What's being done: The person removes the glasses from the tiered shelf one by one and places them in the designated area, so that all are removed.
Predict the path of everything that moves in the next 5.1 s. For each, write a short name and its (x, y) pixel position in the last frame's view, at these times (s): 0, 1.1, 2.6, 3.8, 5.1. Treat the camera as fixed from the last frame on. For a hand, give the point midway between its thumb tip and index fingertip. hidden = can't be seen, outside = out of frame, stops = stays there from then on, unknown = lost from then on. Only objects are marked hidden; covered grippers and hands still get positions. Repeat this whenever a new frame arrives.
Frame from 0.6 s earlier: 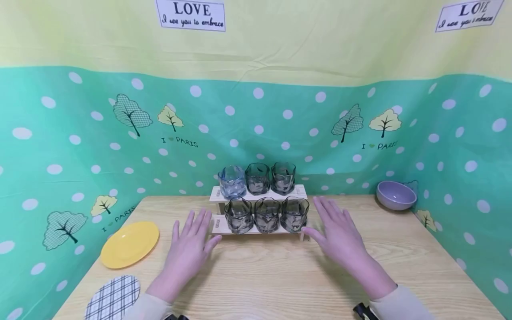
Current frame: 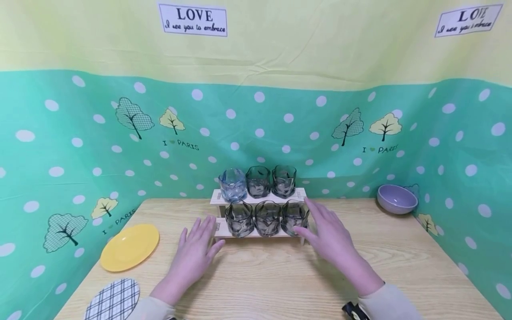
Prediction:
smoky gray glass: (294, 219) (294, 219) (300, 217) (327, 198) (326, 206)
right hand: (299, 213) (296, 212) (300, 209) (328, 191) (329, 200)

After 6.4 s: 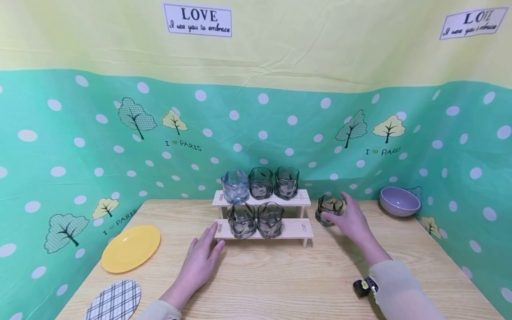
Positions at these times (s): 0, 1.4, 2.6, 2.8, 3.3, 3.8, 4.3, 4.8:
smoky gray glass: (270, 220) (270, 220) (270, 220) (270, 219) (280, 215) (314, 204) (343, 194) (360, 195)
right hand: (332, 203) (275, 205) (267, 214) (268, 214) (278, 208) (313, 197) (344, 186) (363, 188)

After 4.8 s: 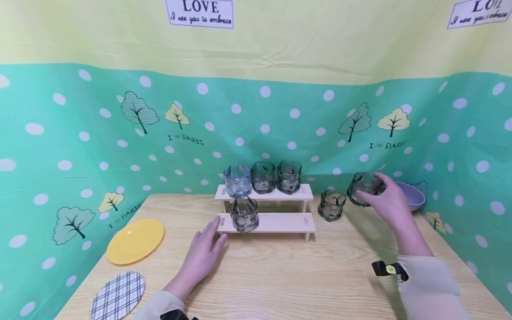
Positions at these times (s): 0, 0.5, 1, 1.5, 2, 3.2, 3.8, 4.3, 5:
smoky gray glass: (363, 190) (365, 197) (362, 205) stops
right hand: (367, 182) (371, 192) (366, 199) (365, 202) (362, 203) (314, 186) (266, 197) (245, 205) (240, 209)

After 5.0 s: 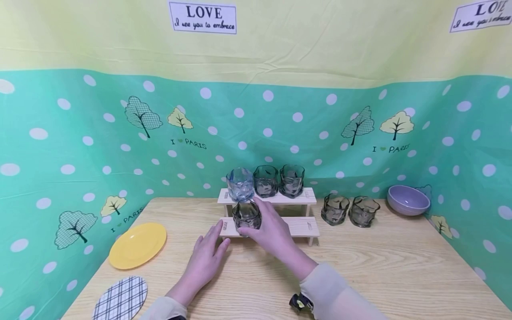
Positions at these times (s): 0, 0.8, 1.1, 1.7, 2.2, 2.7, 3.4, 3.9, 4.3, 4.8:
smoky gray glass: (247, 218) (249, 220) (254, 220) (296, 216) (340, 209) (379, 205) (399, 210) (396, 215) (393, 217) (392, 217)
right hand: (243, 213) (244, 214) (249, 214) (293, 209) (341, 202) (380, 198) (406, 204) (401, 210) stops

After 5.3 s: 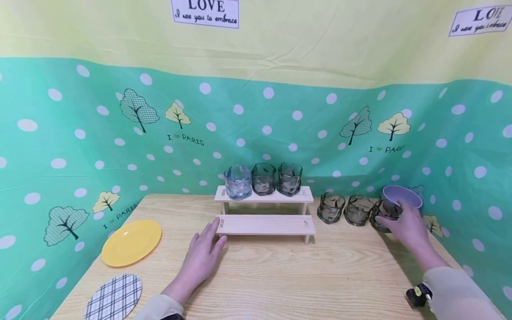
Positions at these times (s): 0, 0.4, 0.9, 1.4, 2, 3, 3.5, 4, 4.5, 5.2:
dark green glass: (289, 179) (289, 179) (289, 179) (289, 179) (289, 179) (289, 179) (290, 179) (291, 179) (296, 179) (323, 193)
right hand: (389, 209) (387, 200) (374, 190) (349, 180) (320, 176) (294, 175) (289, 172) (290, 170) (295, 171) (323, 183)

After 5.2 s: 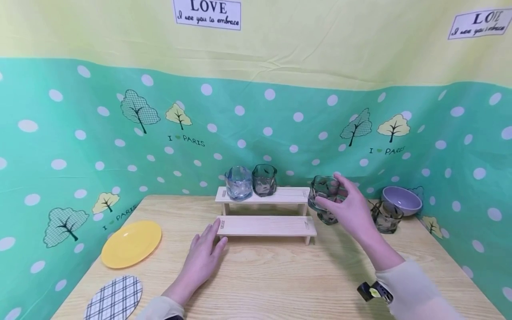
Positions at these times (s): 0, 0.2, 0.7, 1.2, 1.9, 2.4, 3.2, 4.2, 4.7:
dark green glass: (324, 194) (332, 199) (340, 216) (338, 226) (338, 229) (337, 229) (334, 234) hidden hidden
right hand: (324, 184) (332, 190) (340, 208) (339, 219) (338, 223) (338, 220) (297, 183) (261, 173) (258, 171)

